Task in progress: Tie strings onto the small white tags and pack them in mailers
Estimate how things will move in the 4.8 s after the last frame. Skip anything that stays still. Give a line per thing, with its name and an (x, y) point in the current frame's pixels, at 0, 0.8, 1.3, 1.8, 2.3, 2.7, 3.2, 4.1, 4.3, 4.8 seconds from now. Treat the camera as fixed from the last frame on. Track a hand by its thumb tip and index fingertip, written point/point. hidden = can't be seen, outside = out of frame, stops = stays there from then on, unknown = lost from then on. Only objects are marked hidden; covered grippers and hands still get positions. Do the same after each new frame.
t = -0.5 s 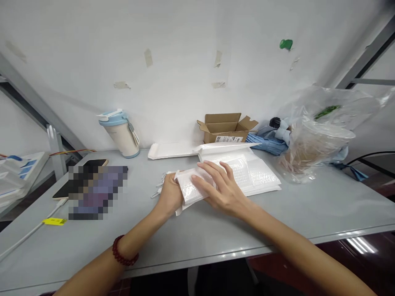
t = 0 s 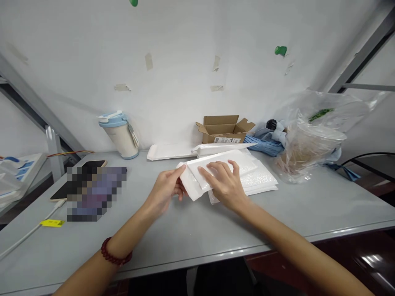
white bubble mailer: (219, 170) (255, 165) (244, 175) (240, 177) stops
white bubble mailer: (173, 150) (173, 150) (173, 150) (177, 150) (173, 146) (196, 157) (201, 159) (222, 169) stops
left hand: (187, 166)/(188, 181) (215, 168)/(210, 178) (198, 163)/(196, 168) (175, 154)/(177, 157) (158, 153)/(160, 155) (197, 176)/(202, 174) (170, 156)/(167, 148) (194, 171)/(190, 178) (182, 165)/(179, 172) (175, 182)/(177, 179)
right hand: (216, 176)/(201, 170) (223, 160)/(223, 150) (217, 167)/(217, 169) (217, 166)/(218, 170) (217, 167)/(218, 168) (221, 167)/(211, 158) (222, 169)/(210, 155) (210, 181)/(207, 158) (211, 178)/(210, 160) (211, 178)/(209, 162)

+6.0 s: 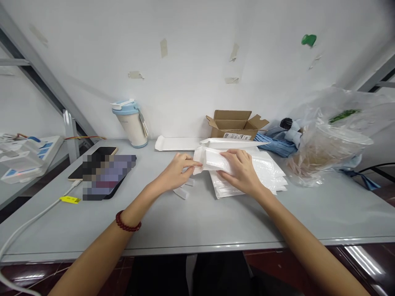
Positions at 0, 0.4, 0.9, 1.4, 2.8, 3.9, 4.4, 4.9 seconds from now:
white bubble mailer: (230, 163) (230, 161) (230, 161) (230, 161) (227, 165) (218, 169) (235, 165) (245, 162)
left hand: (192, 164)/(202, 164) (172, 184)/(181, 182) (173, 185)/(182, 183) (176, 184)/(182, 178) (204, 169)/(209, 166) (199, 164)/(192, 169) (191, 150)/(196, 164) (211, 171)/(220, 166)
right hand: (220, 169)/(221, 155) (220, 169)/(221, 154) (220, 169)/(221, 154) (220, 168)/(221, 154) (219, 176)/(216, 161) (214, 178)/(204, 170) (231, 166)/(217, 161) (230, 166)/(223, 170)

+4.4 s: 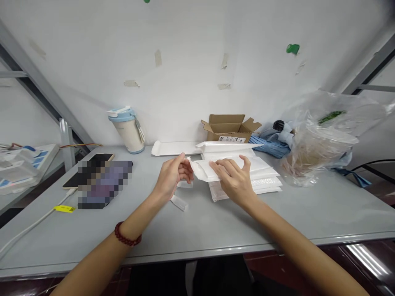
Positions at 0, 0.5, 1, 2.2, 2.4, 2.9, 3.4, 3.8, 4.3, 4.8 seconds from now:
white bubble mailer: (228, 168) (238, 164) (244, 159) (241, 161) (241, 161) (241, 161) hidden hidden hidden hidden
white bubble mailer: (177, 148) (177, 148) (177, 148) (167, 142) (171, 134) (213, 151) (228, 173) (228, 166) stops
small white tag: (180, 203) (180, 203) (180, 203) (180, 203) (180, 203) (180, 203) (180, 203) (180, 203) (193, 177) hidden
left hand: (186, 154)/(191, 168) (206, 175)/(214, 169) (217, 162)/(215, 159) (147, 145)/(149, 144) (159, 144)/(162, 143) (176, 151)/(172, 143) (196, 172)/(198, 172) (178, 207)/(183, 203) (188, 176)/(190, 172) (194, 165)/(199, 162)
right hand: (225, 169)/(211, 164) (225, 169)/(218, 173) (217, 167)/(217, 155) (217, 166)/(219, 156) (219, 164)/(225, 142) (232, 163)/(214, 151) (211, 186)/(209, 157) (216, 172)/(217, 156) stops

